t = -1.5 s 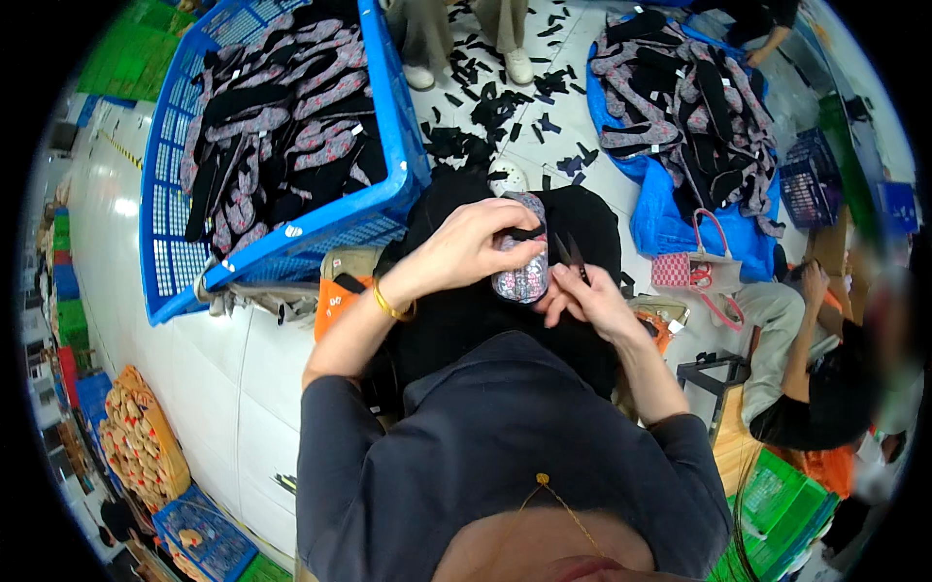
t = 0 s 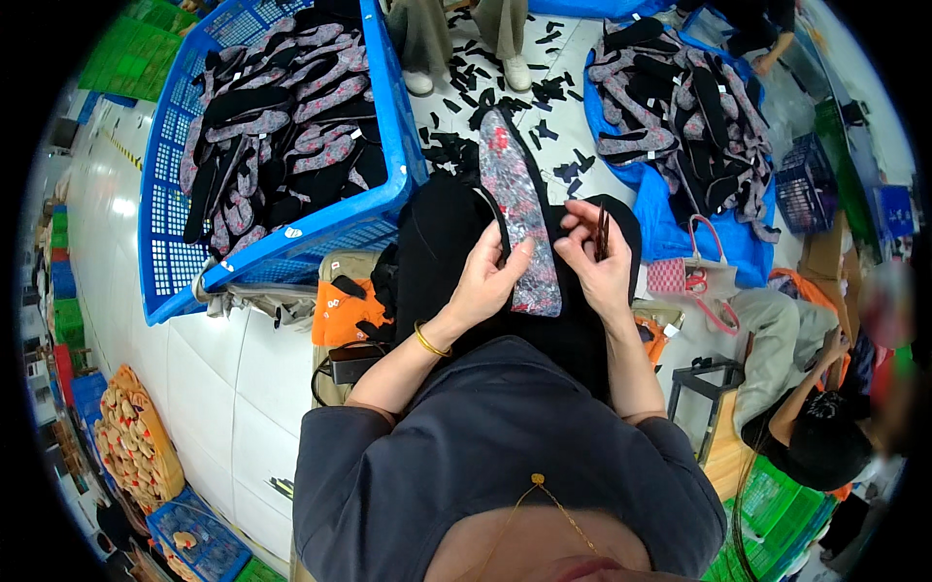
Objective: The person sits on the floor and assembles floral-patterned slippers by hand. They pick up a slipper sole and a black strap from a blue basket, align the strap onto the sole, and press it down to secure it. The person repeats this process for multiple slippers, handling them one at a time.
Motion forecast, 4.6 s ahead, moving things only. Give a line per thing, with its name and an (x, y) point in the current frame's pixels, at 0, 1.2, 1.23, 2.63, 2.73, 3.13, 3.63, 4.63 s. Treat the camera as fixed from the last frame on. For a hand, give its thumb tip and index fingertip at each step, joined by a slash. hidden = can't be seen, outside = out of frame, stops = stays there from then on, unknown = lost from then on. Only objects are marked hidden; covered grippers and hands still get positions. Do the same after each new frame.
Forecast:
small dark thread snips: (601, 233) (578, 217) (577, 217) (616, 164) (607, 163) (599, 166) (588, 166) (598, 238)
floral slipper with black sole: (518, 211) (527, 248) (526, 248) hidden hidden hidden hidden hidden
left hand: (528, 246)/(533, 221) (520, 247)/(527, 226) (520, 248)/(526, 226) (433, 510)/(452, 518) (416, 474)/(437, 478) (334, 103)/(333, 109) (358, 105)/(358, 112) (522, 213)/(537, 183)
right hand: (555, 240)/(568, 211) (582, 233)/(578, 223) (581, 231)/(577, 222) (597, 164)/(590, 161) (589, 165)/(584, 162) (581, 169)/(577, 170) (569, 171)/(563, 176) (556, 244)/(573, 211)

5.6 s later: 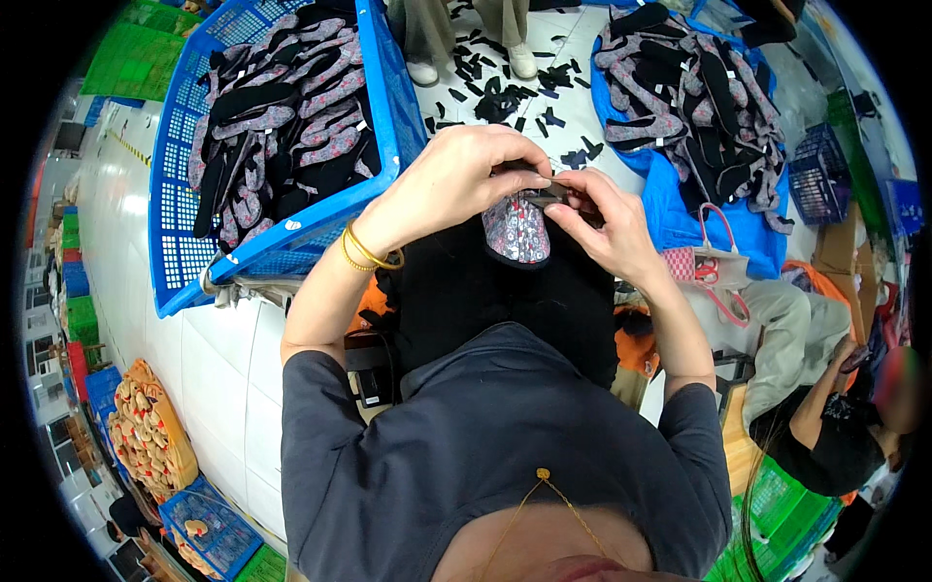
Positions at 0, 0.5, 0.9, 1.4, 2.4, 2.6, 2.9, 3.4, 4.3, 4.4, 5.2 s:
small dark thread snips: (550, 195) (564, 199) (583, 251) (567, 236) (576, 232) (578, 231) (581, 230) (577, 244) (557, 272) (559, 273) (547, 255)
floral slipper with black sole: (515, 223) (516, 231) (516, 241) (516, 207) (521, 200) (531, 194) (541, 185) (538, 208) (552, 198) (550, 198) (529, 210)
left hand: (534, 184)/(540, 169) (545, 184)/(553, 173) (529, 243)/(518, 218) (535, 282)/(530, 256) (448, 195)/(456, 201) (471, 224)/(482, 227) (538, 277)/(540, 261) (507, 269)/(526, 261) (532, 260)/(520, 254) (531, 262)/(520, 260) (512, 263)/(511, 259)
right hand: (551, 216)/(561, 185) (542, 212)/(554, 190) (564, 252)/(549, 262) (559, 237)/(525, 240) (552, 231)/(509, 238) (560, 227)/(518, 233) (572, 227)/(542, 219) (558, 247)/(547, 222) (554, 257)/(546, 242) (557, 256)/(547, 242) (546, 269)/(553, 243)

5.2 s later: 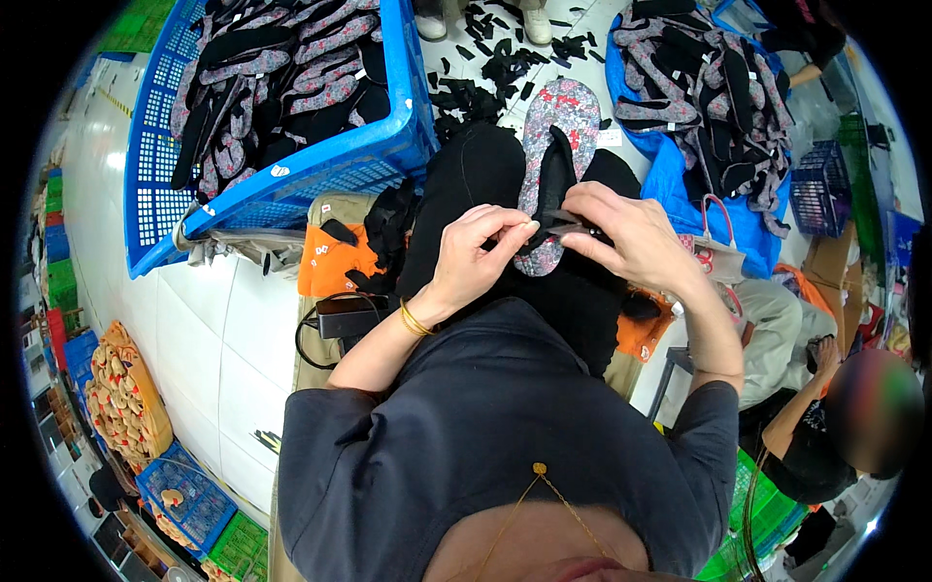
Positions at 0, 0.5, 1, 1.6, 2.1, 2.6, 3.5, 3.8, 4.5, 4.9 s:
small dark thread snips: (571, 226) (557, 232) (513, 278) (606, 185) hidden hidden (613, 102) (611, 110) (614, 155) (646, 193)
floral slipper with black sole: (555, 175) (553, 171) (592, 159) (531, 199) (537, 215) (647, 148) hidden hidden hidden hidden
floral slipper with black sole: hidden hidden hidden hidden hidden hidden (350, 5) outside (565, 124) (568, 184)
left hand: (528, 230)/(527, 226) (492, 200)/(492, 192) (582, 187)/(578, 160) (524, 195)/(541, 187) (520, 207)/(533, 196) (483, 206)/(495, 186) (390, 6)/(360, 8) outside (527, 183)/(544, 126) (553, 210)/(568, 160)
right hand: (570, 241)/(577, 213) (561, 248)/(568, 224) (532, 264)/(529, 256) (610, 201)/(611, 178) (617, 186)/(600, 185) (700, 145)/(690, 137) (590, 104)/(582, 108) (583, 110)/(574, 115) (564, 159)/(580, 115) (605, 187)/(601, 165)

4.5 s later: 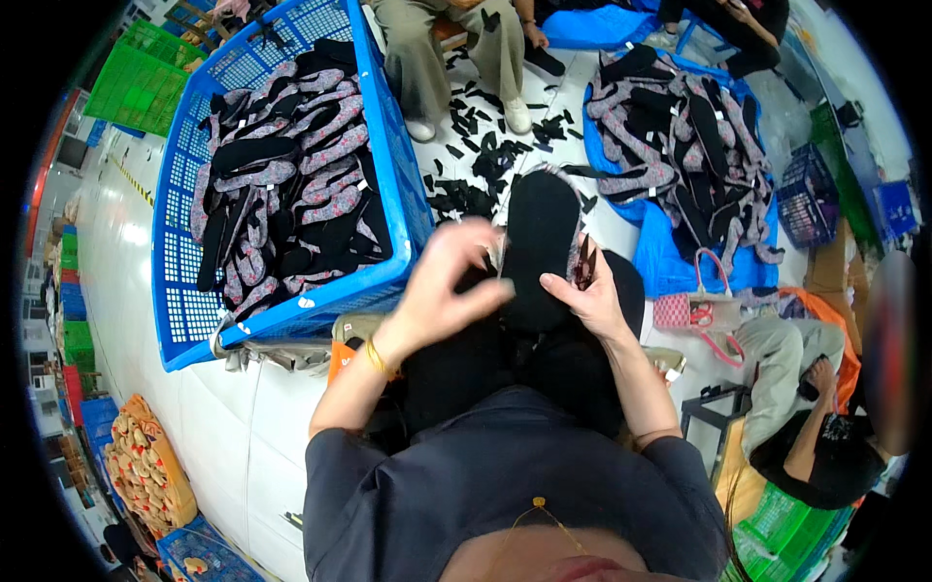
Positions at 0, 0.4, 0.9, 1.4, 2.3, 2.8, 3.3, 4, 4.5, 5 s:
small dark thread snips: (585, 265) (618, 291) (611, 273) (590, 275) (547, 289) (529, 313) (555, 314) (540, 376) (623, 315) (611, 296)
floral slipper with black sole: (540, 244) (544, 293) (540, 306) (534, 296) (529, 292) (531, 288) (524, 266) (519, 251) (536, 276) (525, 324)
left hand: (512, 308)/(520, 257) (539, 322)/(546, 277) (554, 329)/(548, 289) (537, 307)/(537, 297) (523, 293)/(525, 278) (520, 306)/(520, 295) (472, 338)/(469, 335) (528, 300)/(500, 243) (521, 319)/(525, 270) (508, 323)/(531, 311)
right hand: (542, 278)/(552, 232) (581, 295)/(577, 273) (565, 281)/(565, 282) (563, 291)/(558, 263) (536, 306)/(545, 276) (531, 323)/(542, 304) (537, 334)/(554, 284) (546, 354)/(528, 345) (585, 311)/(589, 298) (579, 290)/(577, 270)

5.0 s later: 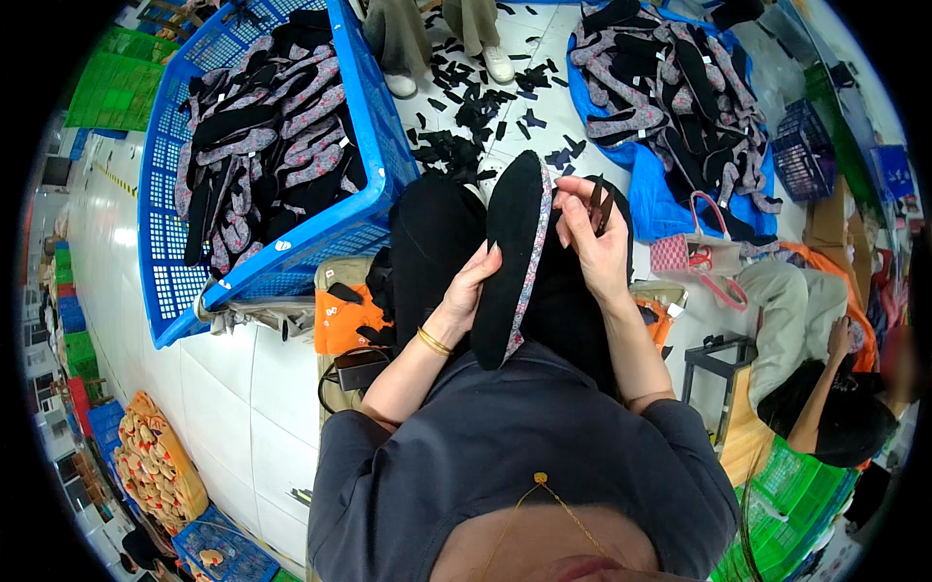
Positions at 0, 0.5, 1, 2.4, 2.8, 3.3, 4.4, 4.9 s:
small dark thread snips: (600, 208) (568, 277) (685, 148) (525, 130) (508, 125) hidden hidden (532, 134)
floral slipper with black sole: (514, 256) (520, 217) (738, 65) hidden hidden hidden hidden hidden
floral slipper with black sole: hidden hidden hidden (295, 197) (254, 118) (566, 178) (499, 180) (498, 186)
floral slipper with black sole: hidden hidden hidden (291, 225) (229, 147) (467, 180) (502, 338) (502, 338)
left hand: (493, 248)/(518, 237) (503, 233)/(495, 198) (260, 144)/(267, 137) (283, 199)/(287, 216) (232, 116)/(250, 114) (497, 245)/(439, 174) (483, 165)/(479, 150) (473, 153)/(483, 138)
right hand: (565, 201)/(561, 183) (544, 278)/(553, 257) (694, 117)/(673, 104) (514, 138)/(513, 144) (491, 139)/(488, 143) (571, 155)/(570, 148) (500, 175)/(495, 163) (529, 142)/(531, 142)

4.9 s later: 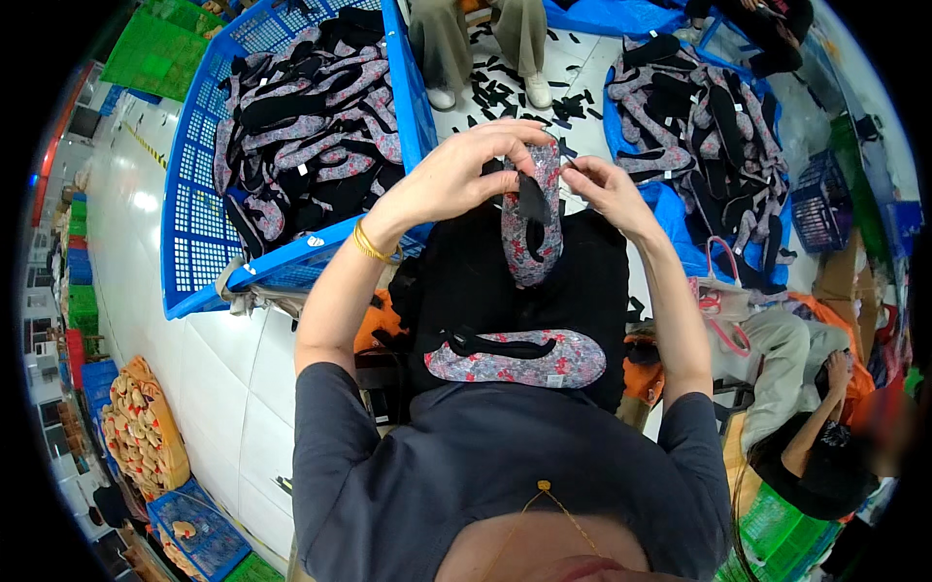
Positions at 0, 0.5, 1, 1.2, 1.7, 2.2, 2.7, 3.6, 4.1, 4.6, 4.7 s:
small dark thread snips: (568, 169) (569, 178) (560, 180) (573, 170) (581, 208) (629, 211) (659, 208) (572, 179) (566, 176) (634, 162) (641, 174)
floral slipper with black sole: (532, 215) (532, 223) (529, 223) (529, 221) (532, 210) (553, 220) (543, 222) (534, 229) (533, 229) (536, 232) (532, 221)
left hand: (514, 183)/(526, 171) (549, 161)/(527, 157) (549, 164)/(543, 158) (548, 151)/(523, 160) (506, 130)/(500, 120) (570, 228)/(571, 203) (553, 200)/(564, 203) (520, 163)/(560, 178) (519, 168)/(556, 176) (529, 173)/(565, 196) (529, 170)/(556, 186)
right hand: (565, 177)/(566, 176) (564, 196)/(575, 175) (548, 194)/(566, 183) (574, 184)/(581, 180) (550, 204)/(559, 184) (587, 205)/(594, 183) (623, 190)/(620, 186) (569, 188)/(584, 178) (563, 184)/(578, 177) (638, 160)/(625, 159) (657, 159)/(634, 157)

